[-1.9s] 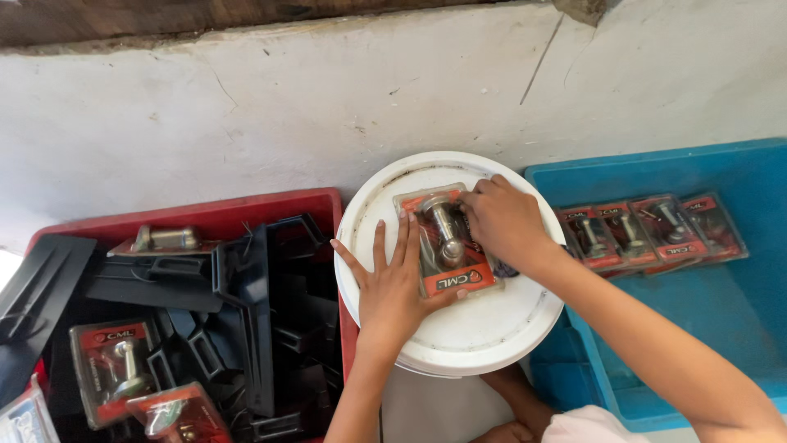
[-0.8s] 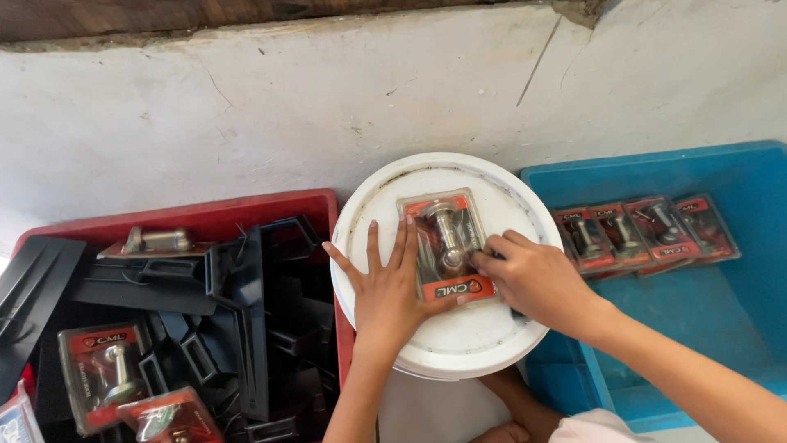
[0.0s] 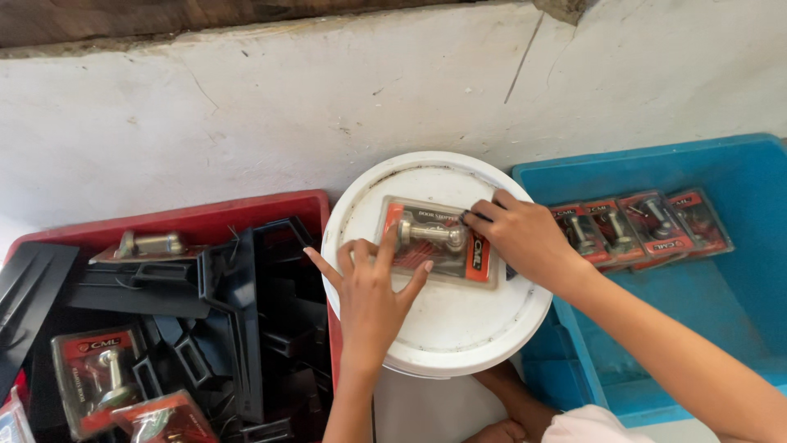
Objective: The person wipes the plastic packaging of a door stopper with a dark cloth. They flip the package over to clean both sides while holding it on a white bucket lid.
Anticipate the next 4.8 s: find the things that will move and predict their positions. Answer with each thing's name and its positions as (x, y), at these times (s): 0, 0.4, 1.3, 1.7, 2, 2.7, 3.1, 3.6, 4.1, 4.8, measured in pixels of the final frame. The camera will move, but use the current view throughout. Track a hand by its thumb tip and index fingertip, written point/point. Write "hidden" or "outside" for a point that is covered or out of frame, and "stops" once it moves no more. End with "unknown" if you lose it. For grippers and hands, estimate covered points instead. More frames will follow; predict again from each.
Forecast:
orange door stopper blister pack: (439, 241) (446, 247) (457, 248) (461, 263) (459, 261) (459, 250) (452, 260) stops
dark patterned cloth: (480, 221) (475, 216) (495, 209) (486, 227) (495, 260) (491, 231) (529, 304) (476, 230) (467, 220) (477, 235)
left hand: (435, 266)/(394, 226) (444, 295)/(398, 221) (457, 305)/(422, 227) (466, 328)/(424, 226) (464, 329)/(424, 233) (466, 316)/(418, 235) (468, 323)/(421, 227) (466, 330)/(408, 225) (465, 329)/(404, 225) (458, 325)/(405, 230)
right hand: (490, 227)/(477, 223) (484, 232)/(477, 226) (485, 218)/(482, 210) (486, 239)/(482, 233) (508, 271)/(494, 271) (481, 232)/(471, 220) (481, 265)/(471, 258) (463, 225)/(458, 218) (456, 220)/(442, 211) (463, 232)/(459, 219)

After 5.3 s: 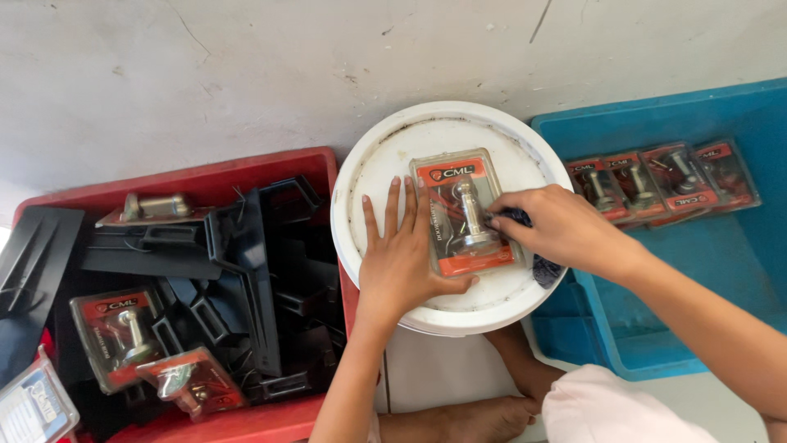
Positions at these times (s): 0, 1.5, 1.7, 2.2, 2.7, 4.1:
dark patterned cloth: (525, 234) (542, 254) (540, 254) (519, 220) (491, 190) (473, 167)
right hand: (498, 222)/(490, 218) (466, 281)/(462, 275) (469, 282)/(468, 278) (525, 238)/(530, 236) (501, 192)/(504, 189) (480, 170)/(477, 172)

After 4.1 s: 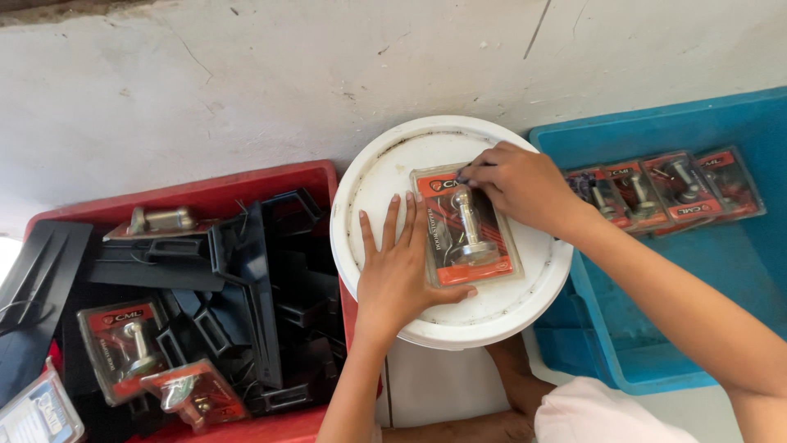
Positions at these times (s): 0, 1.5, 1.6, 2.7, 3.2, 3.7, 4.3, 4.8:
dark patterned cloth: (469, 180) (545, 265) (491, 213) (491, 199) (514, 234) (521, 249) (506, 259) (526, 261)
left hand: (476, 295)/(420, 198) (478, 293)/(422, 201) (478, 294)/(422, 200) (481, 293)/(420, 200) (479, 294)/(421, 200) (476, 293)/(419, 200) (476, 293)/(423, 201) (460, 293)/(423, 201)
right hand: (475, 183)/(472, 184) (502, 226)/(496, 234) (498, 214)/(490, 217) (477, 194)/(471, 184) (497, 227)/(486, 219) (502, 240)/(495, 230) (492, 265)/(487, 262) (463, 278)/(467, 284)

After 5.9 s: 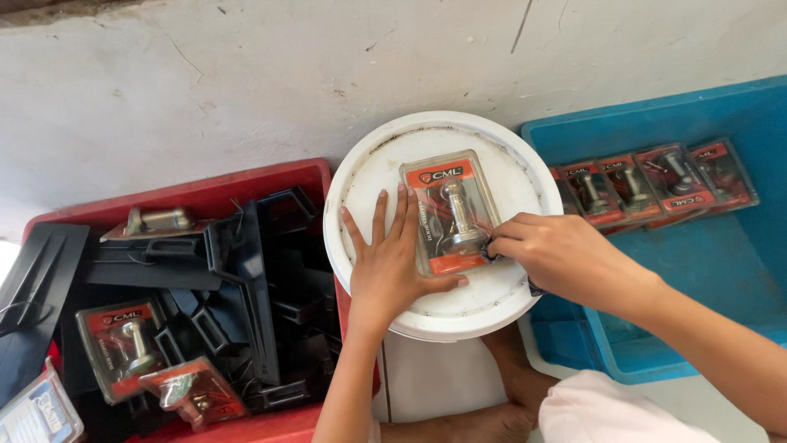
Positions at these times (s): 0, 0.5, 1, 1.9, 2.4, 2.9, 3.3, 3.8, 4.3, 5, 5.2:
dark patterned cloth: (494, 251) (490, 206) (499, 223) (511, 212) (502, 218) (476, 215) (504, 238) (497, 184) (494, 213) (484, 186) (495, 197)
left hand: (468, 283)/(413, 193) (467, 284)/(412, 193) (466, 281)/(410, 191) (470, 281)/(411, 192) (472, 280)/(409, 194) (467, 280)/(411, 191) (446, 275)/(409, 192) (466, 280)/(412, 193) (467, 279)/(411, 194) (463, 292)/(415, 196) (476, 291)/(420, 197)
right hand: (525, 248)/(505, 254) (502, 220)/(488, 224) (479, 221)/(474, 216) (457, 173)/(444, 170) (476, 206)/(463, 191) (469, 230)/(468, 235) (447, 254)/(448, 256) (435, 219)/(436, 220) (491, 222)/(469, 217) (496, 201)/(470, 192) (509, 206)/(482, 199)

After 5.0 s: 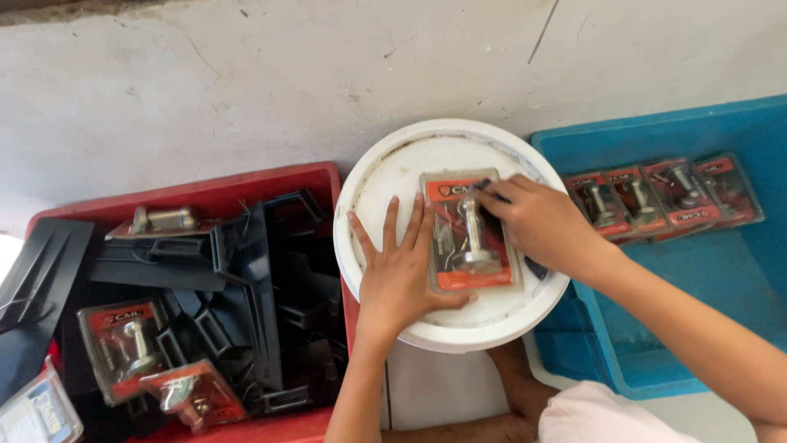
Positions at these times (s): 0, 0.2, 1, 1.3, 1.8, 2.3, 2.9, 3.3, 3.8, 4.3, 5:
dark patterned cloth: (497, 197) (508, 208) (519, 235) (499, 187) (512, 218) (505, 211) (514, 213) (505, 238) (496, 189) (493, 203) (503, 209)
right hand: (509, 212)/(483, 202) (522, 218)/(494, 210) (515, 256)/(502, 255) (506, 208)/(489, 195) (522, 232)/(497, 239) (479, 186)/(455, 195) (510, 205)/(494, 210) (531, 257)/(508, 260) (511, 185)/(494, 196) (449, 186)/(432, 193) (474, 182)/(442, 200)

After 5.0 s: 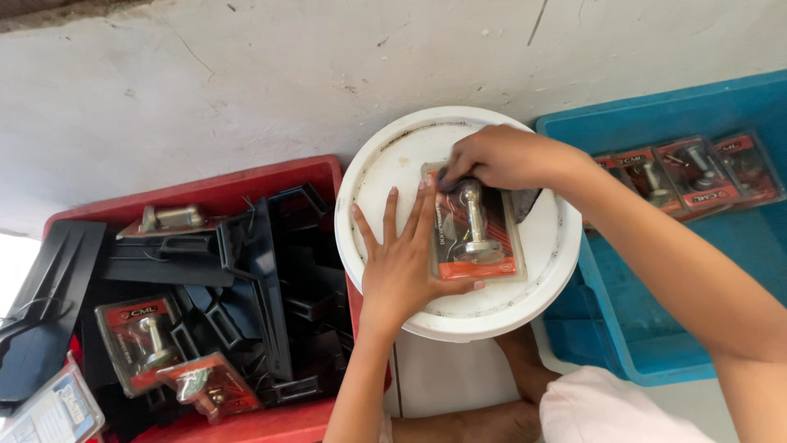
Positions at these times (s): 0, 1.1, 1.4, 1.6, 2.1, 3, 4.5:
orange door stopper blister pack: (472, 221) (450, 195) (483, 197) (466, 194) (457, 199) (458, 202) (452, 190)
dark patterned cloth: (504, 194) (511, 202) (532, 220) (506, 205) (517, 235) (519, 249) (507, 190)
left hand: (488, 290)/(429, 181) (472, 256)/(408, 185) (479, 262)/(417, 182) (478, 268)/(415, 179) (478, 264)/(419, 187) (451, 275)/(419, 186) (471, 261)/(418, 176)
right hand: (474, 168)/(441, 188) (491, 217)/(486, 208) (516, 245)/(513, 236) (508, 228)/(499, 218) (516, 252)/(508, 246) (454, 264)/(440, 261) (478, 196)/(494, 172)

